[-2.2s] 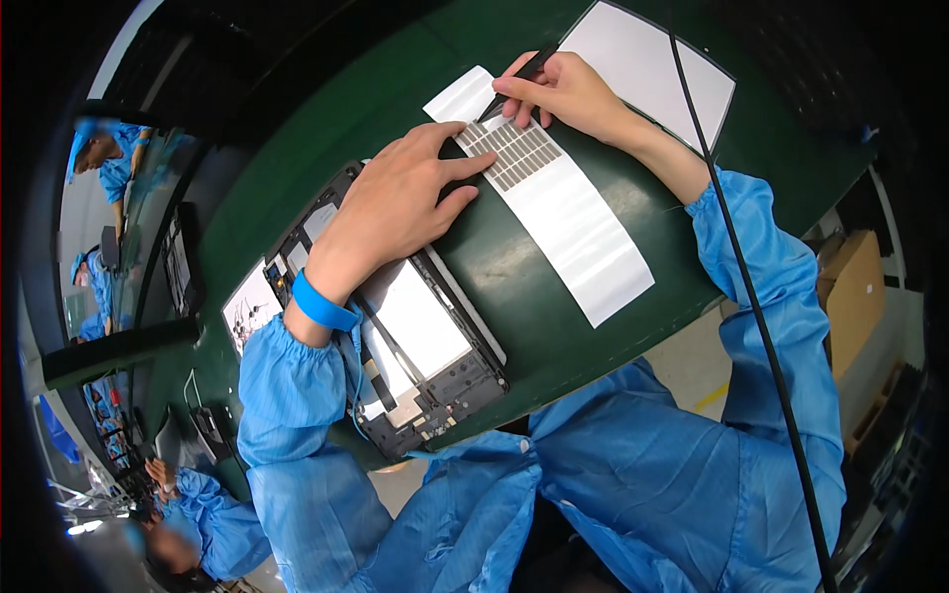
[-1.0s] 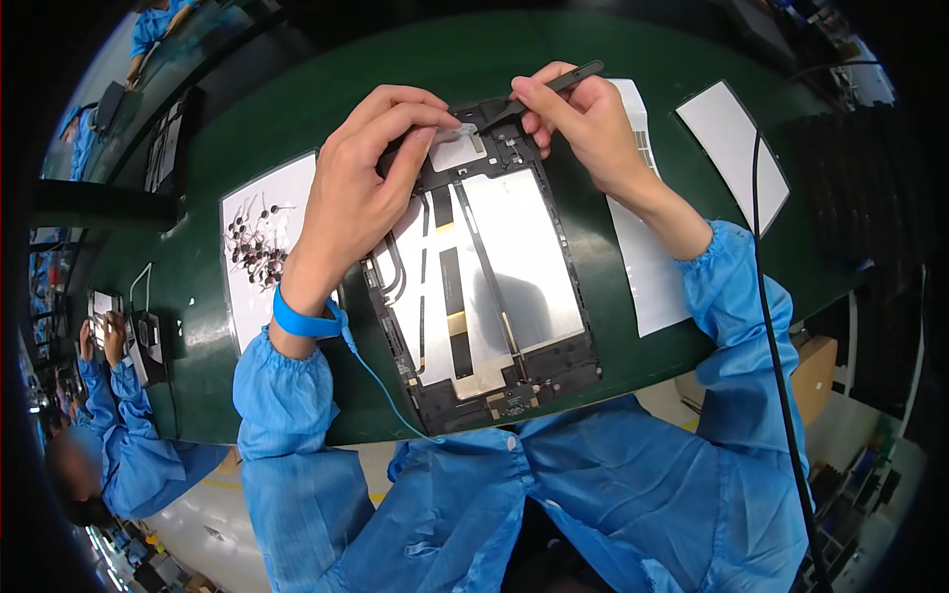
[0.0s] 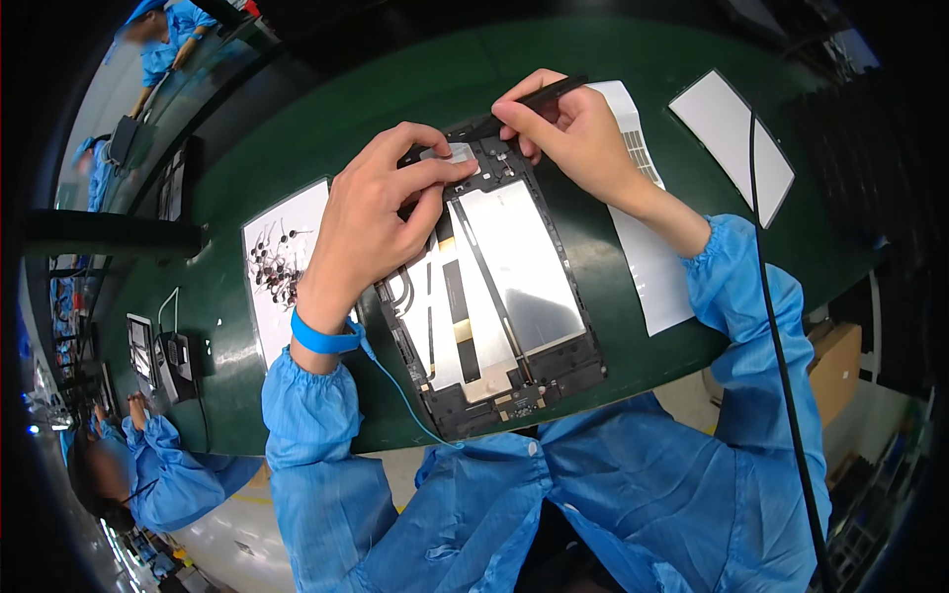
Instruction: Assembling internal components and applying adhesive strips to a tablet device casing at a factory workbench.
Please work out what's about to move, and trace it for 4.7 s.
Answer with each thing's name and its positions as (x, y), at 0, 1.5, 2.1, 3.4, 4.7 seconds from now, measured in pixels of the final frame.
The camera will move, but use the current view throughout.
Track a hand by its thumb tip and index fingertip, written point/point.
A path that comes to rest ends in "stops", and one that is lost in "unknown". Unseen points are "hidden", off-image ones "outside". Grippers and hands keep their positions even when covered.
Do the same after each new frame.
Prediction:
black tweezers: (522, 104) (260, 147) (252, 181) (277, 170) (272, 209)
coin motor with wires: hidden (280, 231) (245, 228) (267, 224) (254, 226)
left hand: (431, 180)/(464, 167) (282, 229)/(270, 219) (232, 231)/(219, 222) (261, 245)/(257, 236) (253, 235)/(252, 230)
right hand: (500, 110)/(501, 112) (237, 168)/(243, 177) (232, 218)/(238, 201) (258, 212)/(269, 190) (268, 237)/(271, 223)

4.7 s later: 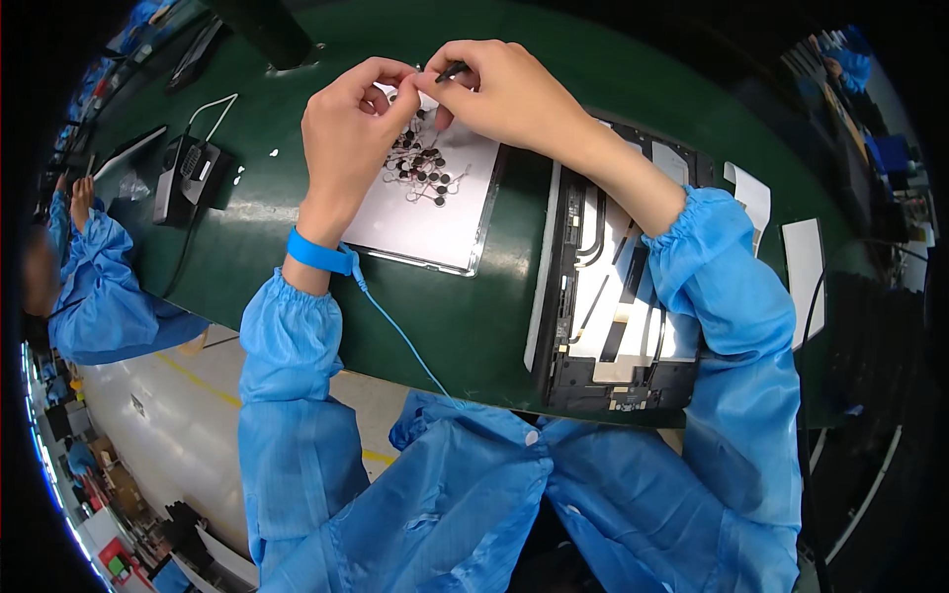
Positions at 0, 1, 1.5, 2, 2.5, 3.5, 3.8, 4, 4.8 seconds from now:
black tweezers: (452, 71) (445, 88) (470, 59) (495, 62) (624, 58) (754, 151) (745, 152) (747, 171) (740, 164)
coin motor with wires: (417, 73) (411, 81) (402, 109) (413, 98) (579, 96) (717, 135) (681, 153) (680, 179) (686, 192)
left hand: (410, 80)/(408, 75) (407, 86)/(392, 95) (421, 104)/(412, 102) (426, 102)/(407, 105) (557, 93)/(570, 62) (700, 125)/(712, 116) (676, 149)/(678, 138) (670, 173)/(674, 163) (675, 191)/(676, 182)
right hand: (432, 94)/(432, 84) (425, 100)/(426, 110) (459, 76)/(464, 85) (491, 78)/(494, 86) (597, 97)/(591, 112) (736, 147)/(711, 140) (752, 137)/(710, 135) (738, 163)/(711, 163) (738, 152)/(710, 150)

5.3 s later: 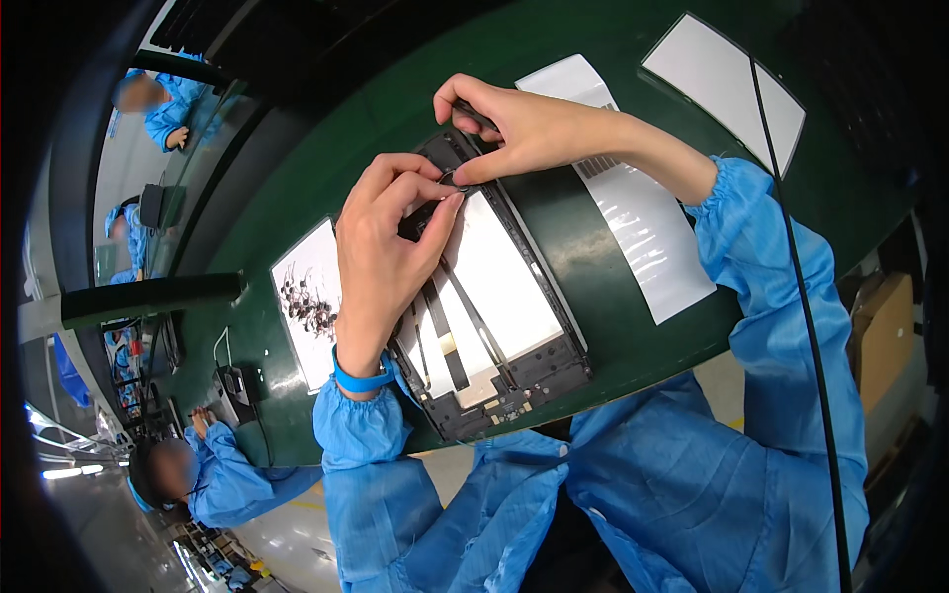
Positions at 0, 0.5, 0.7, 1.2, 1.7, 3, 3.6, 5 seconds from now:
black tweezers: (473, 114) (475, 124) (473, 126) (479, 130) (547, 242) (626, 10) (614, 84) (475, 84)
open tablet casing: (474, 294) (474, 294) (474, 294) (474, 294) (440, 297) (235, 216) stops
coin motor with wires: (457, 181) (457, 184) (454, 186) (457, 185) (425, 187) hidden hidden hidden
small gray adhesive strip: hidden hidden hidden hidden hidden hidden (564, 127) (427, 174)
left hand: (451, 198)/(438, 193) (438, 204)/(434, 193) (437, 205)/(433, 195) (431, 198)/(416, 174) (391, 340)/(325, 277) (433, 309)/(445, 275) (574, 192)/(594, 149) (348, 226)/(349, 191)
right hand: (462, 180)/(449, 124) (458, 188)/(459, 134) (455, 194)/(456, 131) (459, 191)/(452, 111) (509, 262)/(518, 223) (595, 0)/(568, 9) (600, 92)/(588, 90) (442, 108)/(449, 116)

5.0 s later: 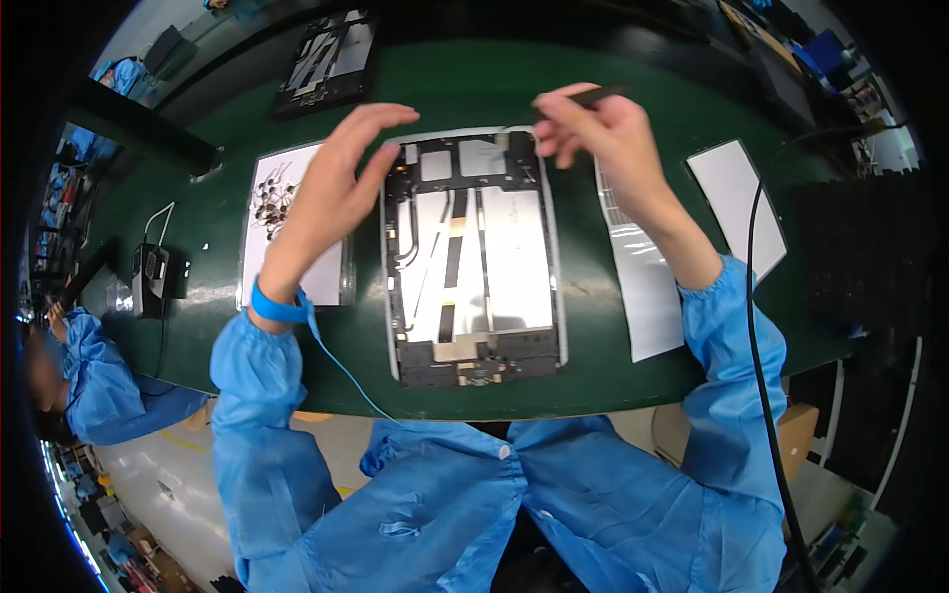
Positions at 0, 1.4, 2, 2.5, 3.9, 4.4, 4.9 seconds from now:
black tweezers: (584, 99) (480, 120) (668, 97) (641, 148) (646, 121) (555, 121) (549, 122)
small gray adhesive strip: (503, 141) (424, 164) hidden hidden hidden hidden hidden
small gray adhesive strip: hidden hidden hidden (599, 163) (599, 132) (503, 157) (499, 163)
left hand: (393, 145)/(415, 114) (400, 188)/(417, 165) (426, 183)/(450, 156) (584, 197)/(605, 185) (521, 121)/(540, 109) (471, 143)/(489, 136) (460, 150)/(484, 151)
right hand: (552, 100)/(540, 107) (458, 127)/(459, 131) (654, 96)/(638, 89) (634, 147)/(624, 142) (640, 108)/(623, 117) (540, 115)/(533, 129) (530, 120)/(527, 132)

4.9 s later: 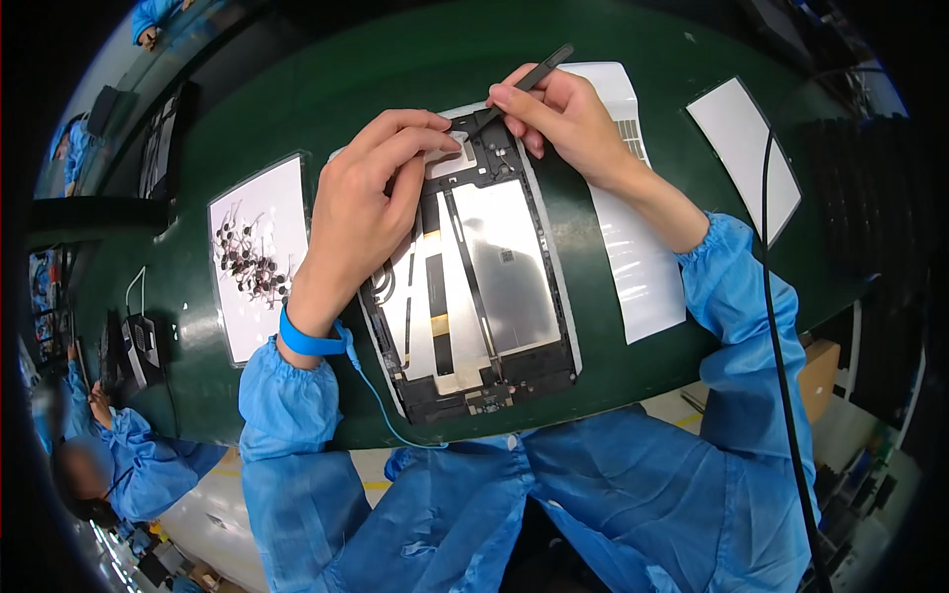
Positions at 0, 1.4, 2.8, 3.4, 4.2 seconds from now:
black tweezers: (519, 89) (565, 60) (243, 164) (242, 178) (248, 131)
coin motor with wires: hidden (229, 234) (217, 200) (227, 206) (242, 212)
left hand: (418, 147)/(447, 142) (250, 224)/(244, 212) (216, 215)/(206, 211) (228, 216)/(223, 213) (242, 218)/(239, 214)
right hand: (496, 92)/(496, 105) (502, 58)/(503, 39) (228, 200)/(215, 179) (236, 208)/(216, 188) (239, 170)/(228, 148)

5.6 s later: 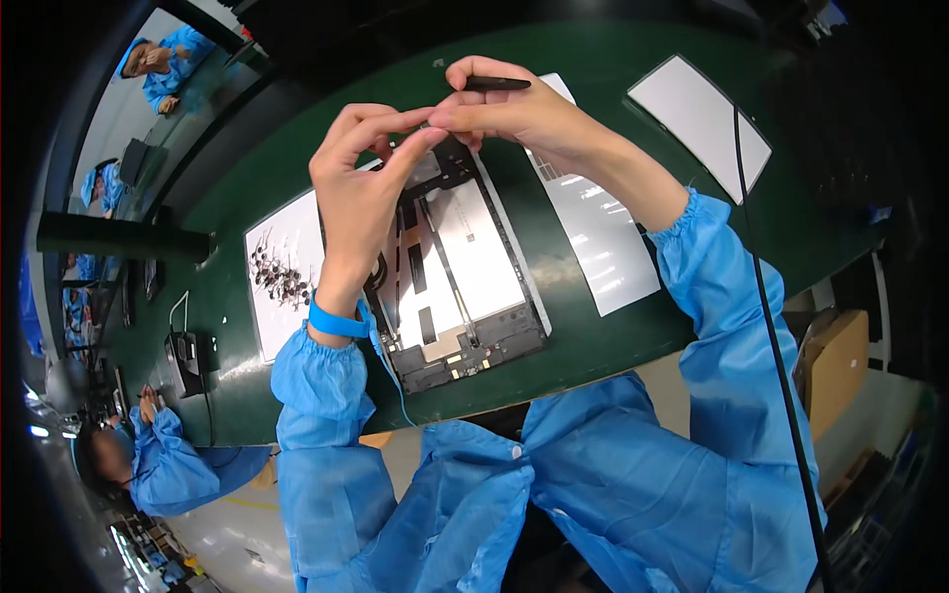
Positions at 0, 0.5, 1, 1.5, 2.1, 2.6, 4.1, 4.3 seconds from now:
black tweezers: (491, 85) (485, 122) (483, 128) (483, 121) (482, 131) (477, 129) (457, 126) (475, 128)
coin motor with wires: (437, 119) (459, 169) (466, 183) (459, 172) (453, 167) (453, 173) (445, 177) (452, 172)
left hand: (432, 134)/(424, 114) (432, 175)/(433, 168) (450, 189)/(449, 179) (446, 183)/(438, 170) (433, 175)/(426, 170) (447, 179)/(432, 183) (434, 180)/(424, 176) (437, 172)/(427, 171)
right hand: (445, 111)/(454, 94) (468, 162)/(468, 114) (448, 169)/(463, 123) (446, 155)/(465, 125) (452, 172)/(460, 132) (447, 167)/(458, 132) (449, 184)/(450, 130) (452, 181)/(464, 134)

